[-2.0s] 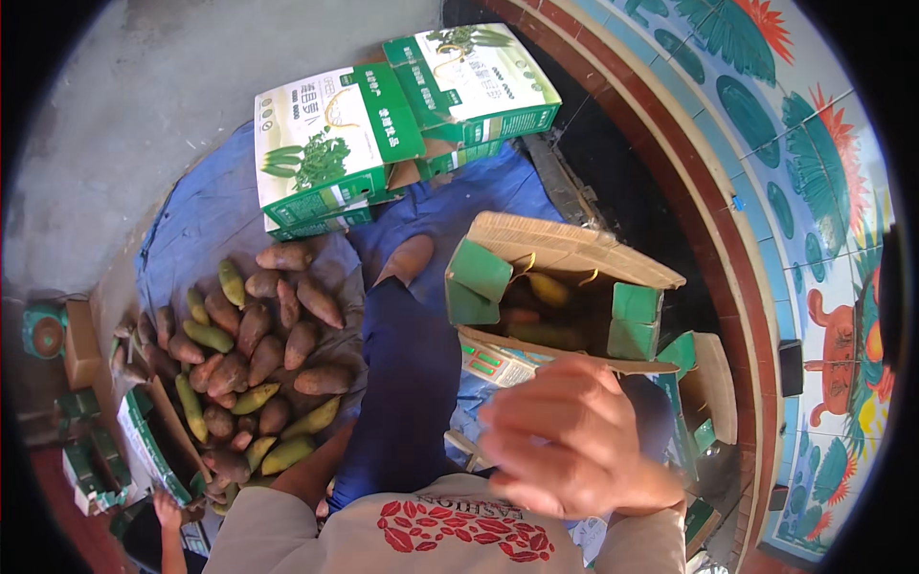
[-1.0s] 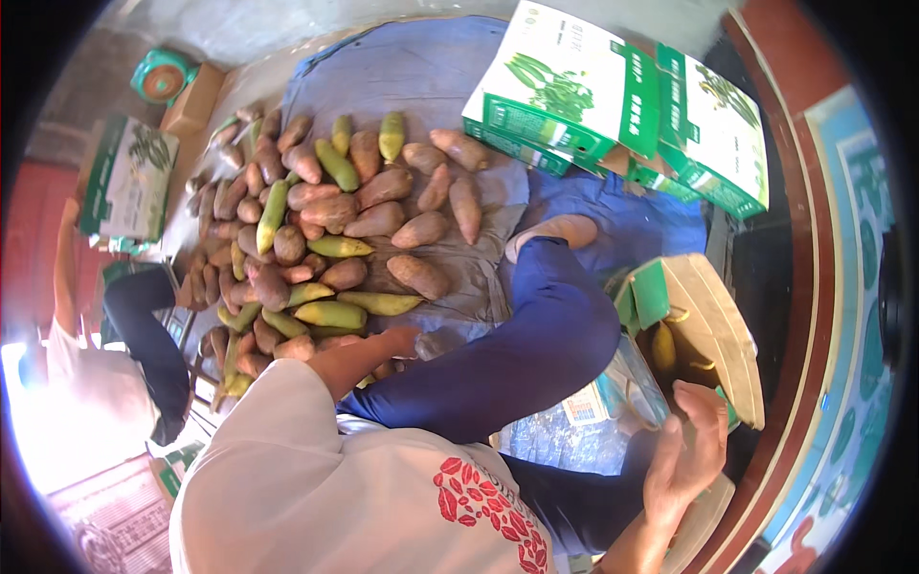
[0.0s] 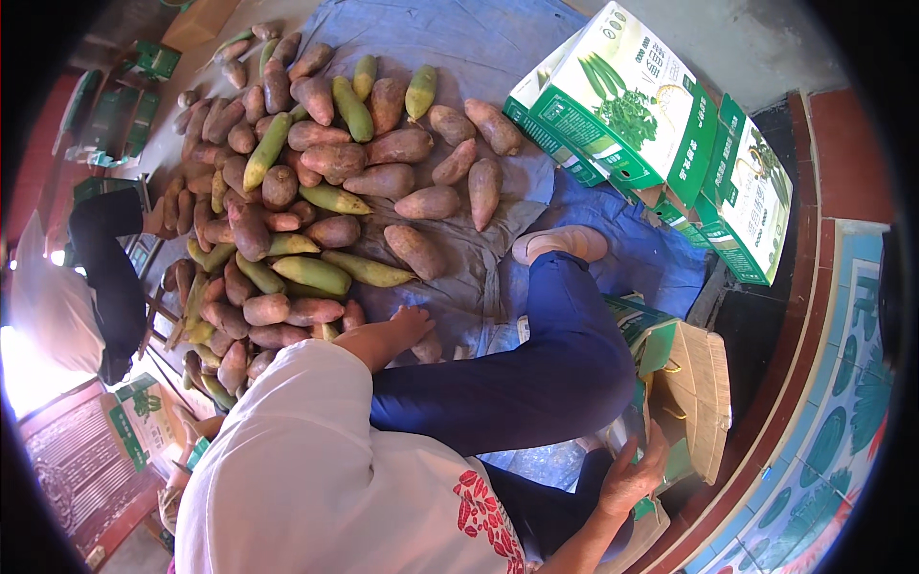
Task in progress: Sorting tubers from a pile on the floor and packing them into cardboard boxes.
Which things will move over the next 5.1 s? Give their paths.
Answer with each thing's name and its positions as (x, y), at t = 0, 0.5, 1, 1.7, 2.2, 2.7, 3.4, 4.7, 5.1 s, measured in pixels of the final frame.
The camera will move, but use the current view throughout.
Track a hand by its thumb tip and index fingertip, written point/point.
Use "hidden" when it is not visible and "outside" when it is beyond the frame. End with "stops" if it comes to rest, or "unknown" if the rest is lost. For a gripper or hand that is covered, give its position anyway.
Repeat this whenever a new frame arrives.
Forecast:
plump brown tuber: hidden hidden (351, 239) (423, 170) stops
left hand: (419, 338)/(429, 327) (400, 333)/(394, 309) (397, 281)/(381, 245) (376, 275)/(378, 245) (385, 304)/(402, 270) (385, 307)/(406, 270) (374, 315)/(401, 271) stops
right hand: (637, 438)/(656, 423) (647, 427)/(664, 416) (643, 424)/(661, 413) (640, 425)/(659, 414) (639, 426)/(659, 414) (642, 423)/(662, 413) outside (587, 272)/(566, 259) (601, 267)/(594, 267)

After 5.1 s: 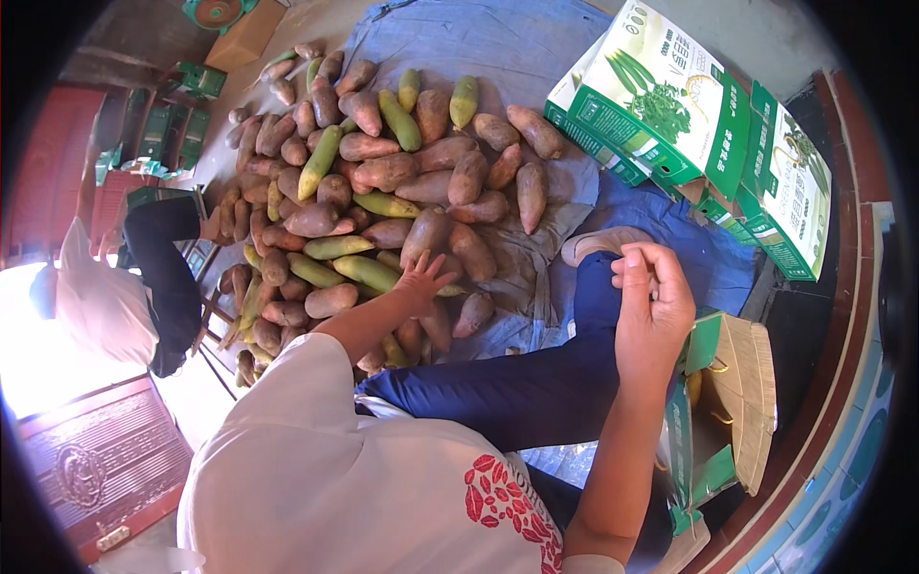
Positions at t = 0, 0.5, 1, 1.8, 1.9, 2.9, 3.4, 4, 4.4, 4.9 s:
large rough brown tuber: (385, 171) (385, 171) (385, 171) (385, 171) (385, 171) (606, 251) (754, 454) (719, 439) hidden hidden
left hand: (430, 312)/(453, 272) (354, 312)/(343, 278) (385, 285)/(377, 250) (479, 198)/(448, 176) (480, 198)/(449, 177) (573, 291)/(591, 223) (652, 374)/(698, 292) (464, 262)/(459, 242) (440, 275)/(435, 249) (429, 277)/(424, 251)
right hand: (634, 253)/(628, 254) (633, 255)/(628, 255) (629, 252)/(626, 253) (625, 268)/(625, 262) (625, 268)/(626, 262) (644, 281)/(677, 244) (767, 452)/(790, 416) (715, 425)/(740, 424) (715, 425)/(719, 425) (701, 424)/(707, 424)

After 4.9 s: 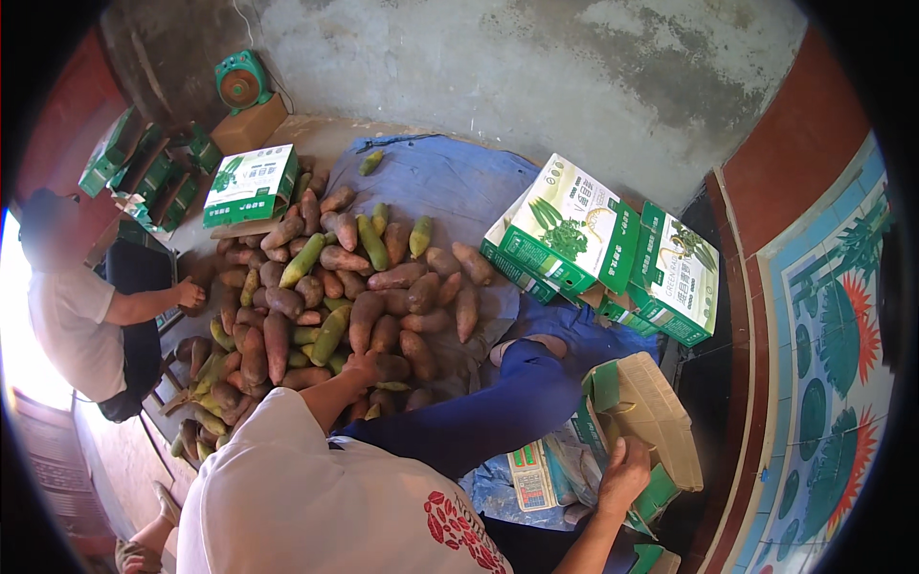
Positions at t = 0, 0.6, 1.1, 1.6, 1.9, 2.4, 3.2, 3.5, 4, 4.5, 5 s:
dark brown oval tuber: (391, 367) (391, 367) (391, 367) (391, 367) (391, 367) (391, 367) (391, 367) (391, 367) (391, 367) (395, 369) (423, 326)
left hand: (379, 375)/(375, 354) (366, 400)/(364, 379) (362, 390)/(358, 369) (374, 364)/(364, 336) (384, 328)/(366, 295) (407, 266)/(378, 226) (380, 273)/(365, 260) (383, 365)/(371, 346) (386, 387)/(385, 358) (399, 380)/(383, 359) (420, 325)/(405, 320)

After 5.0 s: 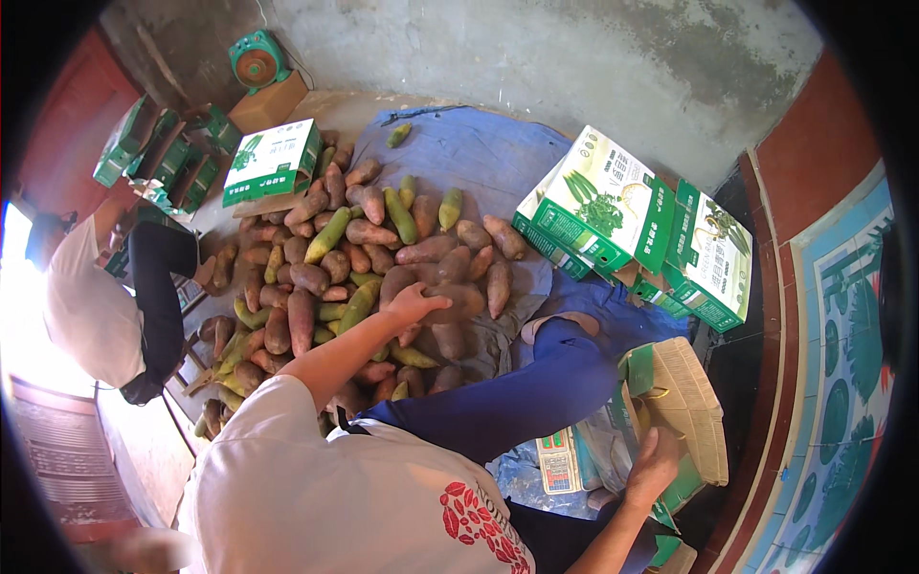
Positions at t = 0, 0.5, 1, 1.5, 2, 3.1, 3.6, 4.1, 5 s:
dark brown oval tuber: (454, 303) (639, 331) (675, 411) hidden hidden hidden hidden hidden hidden
left hand: (451, 301)/(435, 295) (626, 330)/(621, 296) (656, 427)/(673, 381) (661, 425)/(675, 385) (523, 292)/(519, 254) (399, 313)/(382, 282) (422, 295)/(404, 261) (388, 266)/(366, 237) (324, 258)/(304, 242)

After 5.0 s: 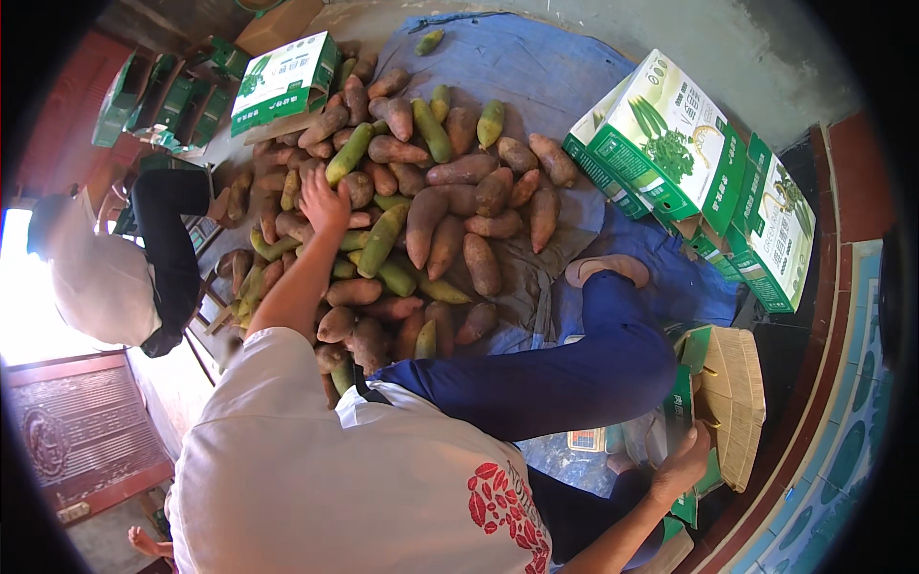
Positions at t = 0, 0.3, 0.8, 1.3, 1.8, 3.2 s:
long green tuber: (382, 240) (388, 231) (386, 224) (407, 193) stops
left hand: (343, 183)/(320, 167) (387, 257)/(366, 230) (384, 225)/(374, 223) (377, 227)/(356, 208) (383, 300)/(377, 265) (397, 303)/(380, 264)

